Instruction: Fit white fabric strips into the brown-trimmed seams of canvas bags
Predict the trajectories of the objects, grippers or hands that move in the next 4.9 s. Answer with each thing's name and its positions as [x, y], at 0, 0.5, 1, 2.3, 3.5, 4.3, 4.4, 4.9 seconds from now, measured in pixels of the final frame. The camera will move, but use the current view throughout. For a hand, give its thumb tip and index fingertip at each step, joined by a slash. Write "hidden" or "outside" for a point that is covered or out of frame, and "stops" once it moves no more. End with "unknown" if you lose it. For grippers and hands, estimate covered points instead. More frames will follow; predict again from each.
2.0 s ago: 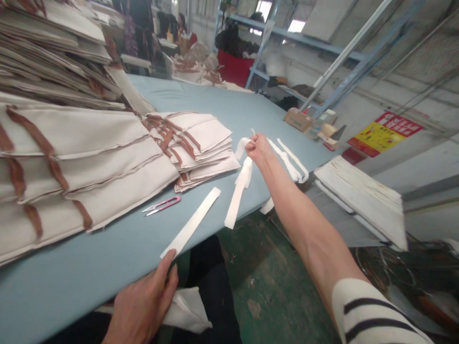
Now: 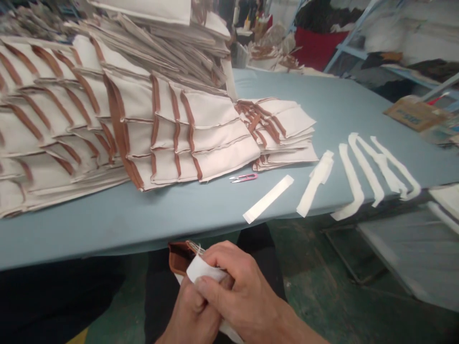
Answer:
white fabric strip: [204, 272] [192, 271] [190, 274] [216, 264] [215, 271] [206, 245] [205, 246] [194, 273]
brown-trimmed canvas bag: [197, 287] [210, 311] [208, 309] [196, 282] [212, 291] [209, 284] [207, 283] [193, 292]
left hand: [229, 279]/[241, 285] [161, 300]/[173, 334] [187, 334]/outside [177, 245]/[206, 268] [209, 262]/[209, 256] [205, 254]/[198, 273] [203, 253]/[200, 268] [179, 288]/[188, 316]
right hand: [200, 282]/[197, 283] [188, 268]/[192, 284] [189, 270]/[194, 289] [209, 259]/[217, 269] [197, 252]/[209, 264] [200, 253]/[202, 253] [202, 246]/[203, 252] [190, 269]/[192, 279]

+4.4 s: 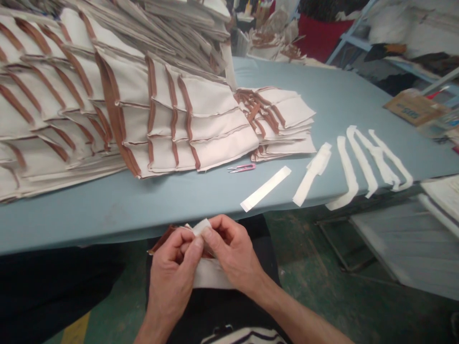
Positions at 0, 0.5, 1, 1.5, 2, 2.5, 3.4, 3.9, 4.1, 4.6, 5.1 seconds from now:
white fabric strip: [202, 229] [192, 256] [225, 244] [229, 242] [227, 242] [223, 242] [226, 279] [228, 283] [240, 308] [224, 310] [225, 303]
brown-trimmed canvas bag: [204, 268] [193, 275] [207, 262] [209, 254] [209, 257] [203, 258] [210, 271] [207, 272] [218, 281] [210, 287] [211, 282]
left hand: [200, 235]/[198, 250] [178, 269]/[186, 294] [202, 251]/[208, 260] [213, 237]/[219, 241] [210, 239]/[218, 242] [204, 240]/[212, 241] [199, 255]/[207, 270] [198, 257]/[200, 272] [203, 253]/[211, 274] [192, 259]/[212, 268] [203, 259]/[210, 276]
right hand: [200, 229]/[201, 235] [188, 252]/[190, 262] [218, 234]/[223, 247] [218, 237]/[228, 247] [215, 238]/[225, 247] [212, 237]/[222, 247] [193, 249]/[215, 259] [207, 239]/[220, 256] [220, 243]/[217, 232] [199, 275]/[219, 254] [199, 266]/[225, 255]

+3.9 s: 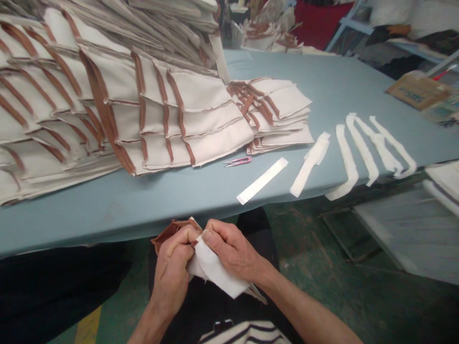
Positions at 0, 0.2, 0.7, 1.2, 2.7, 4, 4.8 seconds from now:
white fabric strip: [221, 272] [231, 295] [216, 297] [217, 291] [211, 308] [191, 309] [191, 298]
brown-trimmed canvas bag: [201, 263] [211, 271] [202, 276] [203, 271] [207, 285] [195, 279] [220, 259]
left hand: [192, 249]/[194, 263] [195, 244]/[203, 264] [184, 250]/[204, 258] [195, 250]/[202, 266] [192, 274]/[173, 294] [159, 265]/[140, 300] [203, 220]/[206, 235]
right hand: [199, 231]/[214, 248] [210, 233]/[209, 223] [191, 265]/[211, 245] [191, 257]/[218, 246] [219, 274]/[220, 276] [222, 247]/[222, 252] [213, 226]/[225, 230]

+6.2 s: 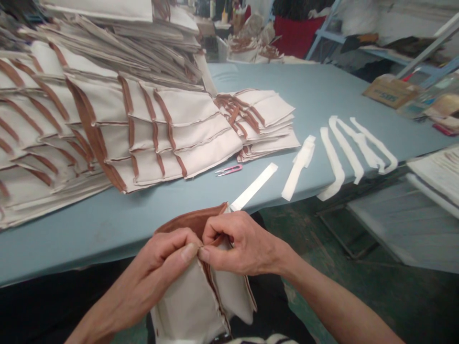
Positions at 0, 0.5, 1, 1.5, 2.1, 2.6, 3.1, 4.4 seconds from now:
white fabric strip: [182, 336] [183, 340] [185, 343] [182, 338] [172, 343] [177, 340] [178, 337] outside
brown-trimmed canvas bag: [201, 285] [197, 293] [201, 292] [200, 290] [193, 293] [194, 291] [195, 290] [189, 293]
left hand: [201, 244]/[189, 272] [195, 257]/[184, 280] [193, 250]/[195, 261] [182, 268]/[203, 251] [181, 259]/[177, 278] [184, 262]/[174, 281] [192, 265]/[173, 281] [180, 263]/[169, 300]
right hand: [199, 253]/[215, 252] [198, 271]/[208, 262] [208, 251]/[213, 257] [202, 253]/[205, 255] [203, 259]/[205, 263] [203, 259]/[207, 262] [209, 264]/[206, 267] [211, 239]/[219, 244]

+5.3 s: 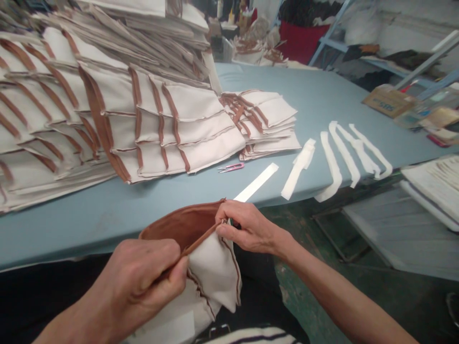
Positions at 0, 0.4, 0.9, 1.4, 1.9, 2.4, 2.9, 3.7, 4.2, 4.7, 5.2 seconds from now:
white fabric strip: [172, 328] [151, 318] [121, 304] hidden hidden hidden hidden hidden hidden hidden hidden
brown-trimmed canvas bag: [195, 279] [159, 305] [191, 265] [220, 260] [222, 263] [212, 270] [207, 272] [214, 270] [214, 265] [208, 258] [207, 257]
right hand: [213, 228]/[221, 232] [236, 236]/[252, 236] [213, 213]/[228, 216] [210, 234]/[223, 233] [213, 239]/[221, 237] [202, 248]/[208, 248] [196, 250]/[204, 250] [207, 234]/[209, 240] [199, 250]/[203, 248] [200, 242]/[208, 242] [207, 240]/[206, 244]

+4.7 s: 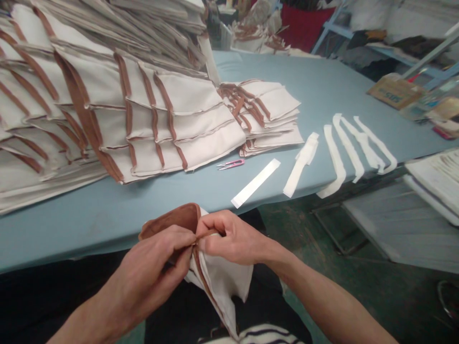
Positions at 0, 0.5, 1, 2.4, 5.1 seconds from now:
brown-trimmed canvas bag: [208, 266] [207, 265] [202, 265] [213, 271] [218, 266]
left hand: [186, 249]/[198, 247] [195, 246]/[183, 264] [193, 247]/[180, 271] [187, 249]/[175, 278] unknown
right hand: [199, 249]/[207, 248] [206, 246]/[205, 251] [205, 258]/[205, 260] [201, 234]/[224, 246] [211, 217]/[224, 231]

